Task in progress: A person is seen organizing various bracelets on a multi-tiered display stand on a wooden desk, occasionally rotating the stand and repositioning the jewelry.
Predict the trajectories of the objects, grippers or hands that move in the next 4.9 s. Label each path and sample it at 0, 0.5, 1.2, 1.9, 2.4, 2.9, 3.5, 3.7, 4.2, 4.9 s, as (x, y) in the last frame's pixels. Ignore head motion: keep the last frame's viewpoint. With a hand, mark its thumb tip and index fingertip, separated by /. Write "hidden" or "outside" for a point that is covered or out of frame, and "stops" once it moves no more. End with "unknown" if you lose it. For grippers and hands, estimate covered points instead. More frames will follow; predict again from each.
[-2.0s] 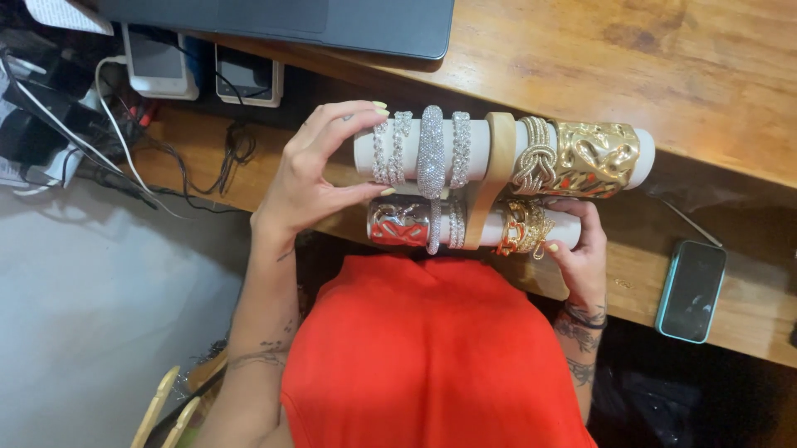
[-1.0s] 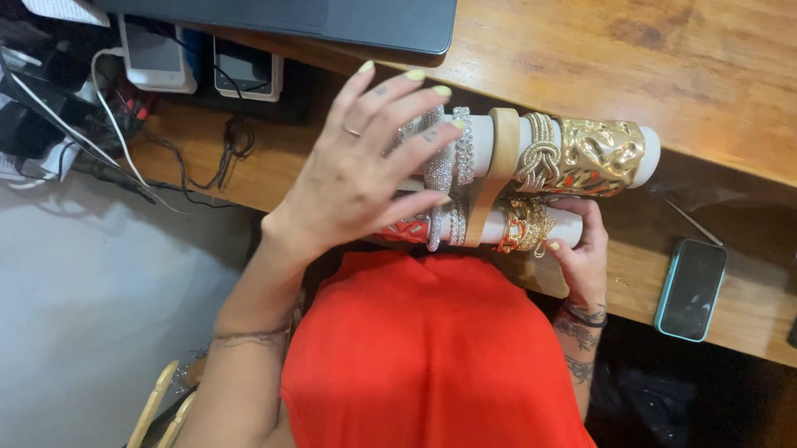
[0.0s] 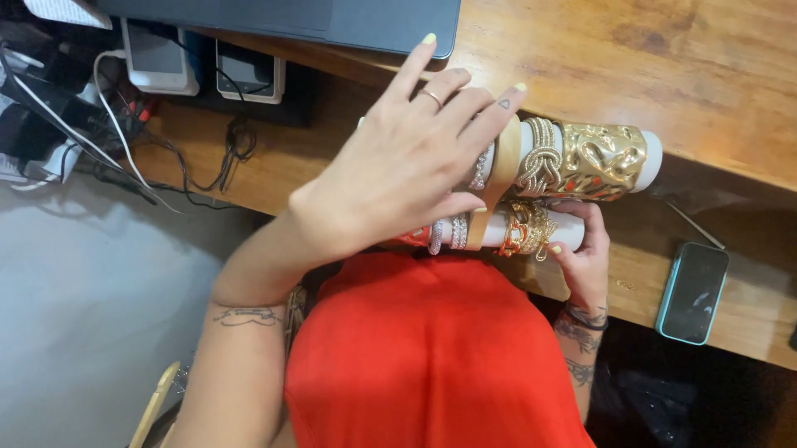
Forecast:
silver rhinestone bracelet: (482, 165) (468, 165) (466, 147) stops
left hand: (481, 207)/(517, 95) (471, 183)/(491, 89) (442, 287)/(427, 264) (457, 261)/(459, 231) (453, 261)/(457, 229) (456, 255)/(454, 242) (432, 195)/(457, 111) (435, 147)/(450, 130) (439, 172)/(441, 159) (439, 211)/(443, 194)

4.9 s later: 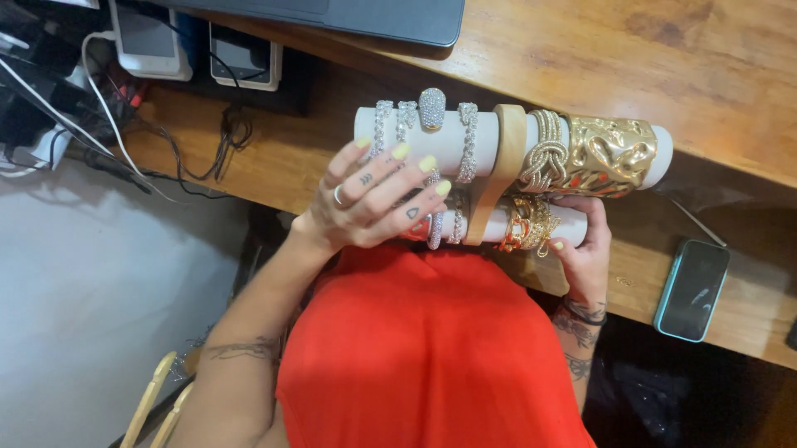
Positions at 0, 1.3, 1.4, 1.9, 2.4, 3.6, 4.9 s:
thick pavé crystal cuff: (431, 129) (435, 148) (435, 148) (434, 148) (435, 128) stops
left hand: (439, 206)/(444, 189) (464, 181)/(450, 104) (460, 181)/(450, 104) (470, 185)/(450, 105) (456, 238)/(447, 175) (447, 251)/(432, 176) (443, 250)/(432, 184)

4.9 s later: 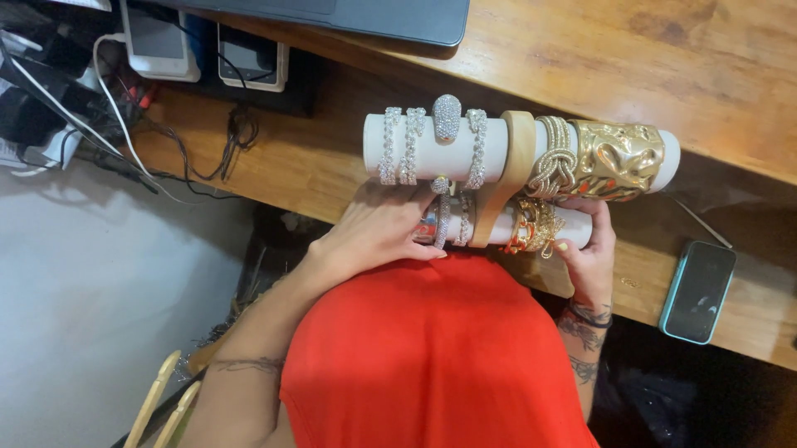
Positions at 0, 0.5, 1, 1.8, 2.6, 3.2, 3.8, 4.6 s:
gold bow bracelet: (549, 230) (549, 230) (549, 230) (549, 230) (549, 230) (569, 244) (573, 233) (567, 236)
left hand: (447, 257)/(436, 191) (447, 259)/(443, 184) (453, 258)/(442, 186) (428, 240)/(428, 195) (403, 261)/(390, 179) (405, 238)/(396, 183) (406, 237)/(396, 187) (399, 233)/(391, 185)
right hand: (550, 243)/(564, 204) (552, 243)/(565, 201) (551, 240)/(567, 203) (550, 245)/(564, 206) (579, 254)/(575, 202) (543, 252)/(568, 214) (571, 223)/(574, 204) (534, 251)/(546, 227)

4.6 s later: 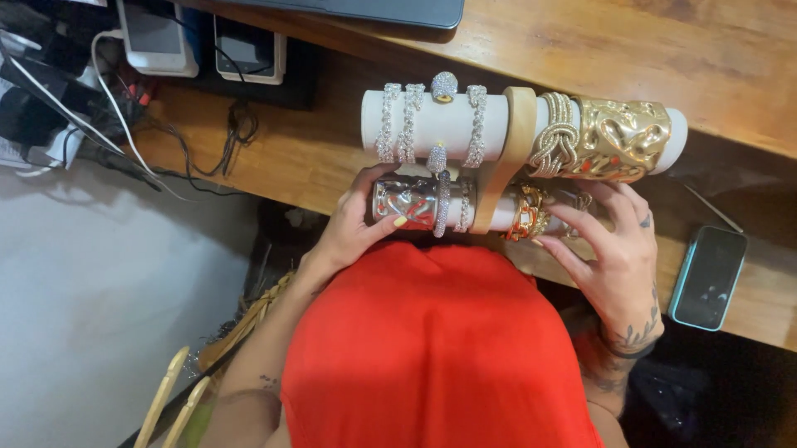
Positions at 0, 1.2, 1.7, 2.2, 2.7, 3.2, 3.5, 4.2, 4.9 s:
gold knotted rope cuff: (555, 137) (555, 137) (555, 137) (555, 137) (542, 131) stops
right hand: (541, 231)/(552, 206) (518, 244)/(552, 177) (503, 238)/(526, 186) (533, 246)/(538, 238) (510, 166)/(557, 109) (514, 150)/(554, 136) (523, 156)/(545, 169) (572, 114)/(545, 111) (516, 164)/(561, 86)

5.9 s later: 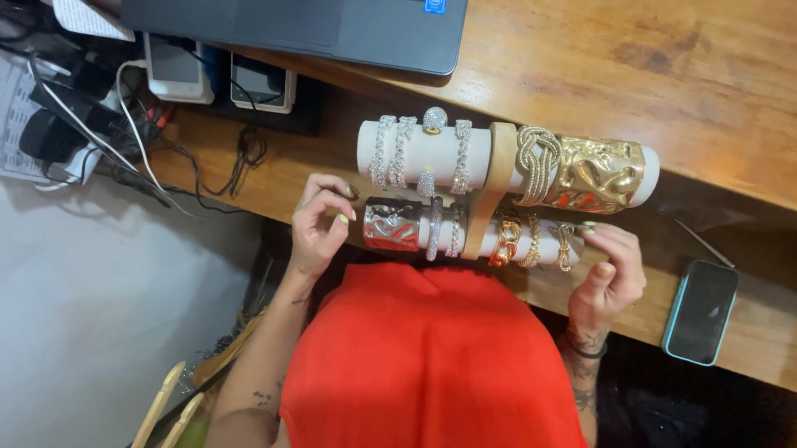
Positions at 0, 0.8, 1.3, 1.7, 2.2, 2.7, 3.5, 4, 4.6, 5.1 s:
silver rhinestone bracelet: (401, 152) (401, 152) (401, 152) (401, 152) (401, 152) (411, 164) (403, 187) stops
left hand: (349, 215)/(350, 218) (406, 251)/(403, 202) (358, 199)/(330, 113) (407, 210)/(395, 125) (405, 200)/(384, 119) (426, 205)/(425, 125) (429, 216)/(420, 112) (448, 213)/(445, 122) (463, 203)/(449, 124) (464, 206)/(448, 127)
right hand: (608, 272)/(587, 236) (611, 262)/(570, 224) (621, 264)/(568, 223) (619, 265)/(565, 222) (615, 260)/(566, 224) (616, 259)/(569, 227) (614, 261)/(566, 226) stops

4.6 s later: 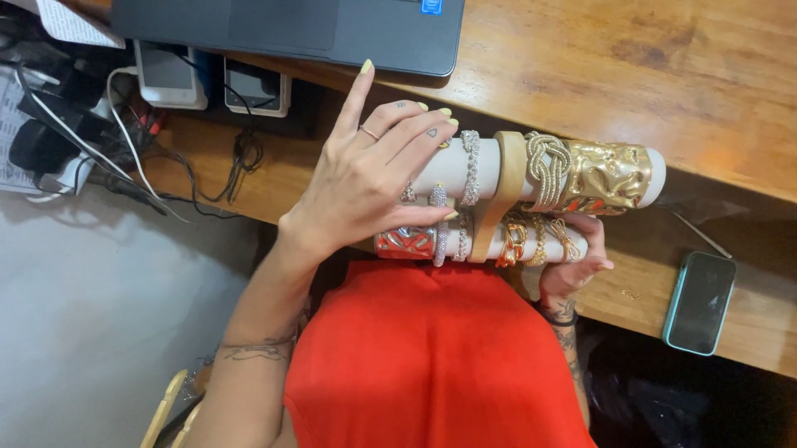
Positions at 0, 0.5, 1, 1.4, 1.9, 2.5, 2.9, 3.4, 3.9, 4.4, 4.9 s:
left hand: (466, 202)/(451, 123) (467, 205)/(450, 125) (468, 206)/(450, 125) (466, 233)/(454, 119) (468, 193)/(451, 126) (465, 190)/(452, 126) (464, 182)/(450, 124) (433, 168)/(451, 117) (441, 191)/(447, 120) stops

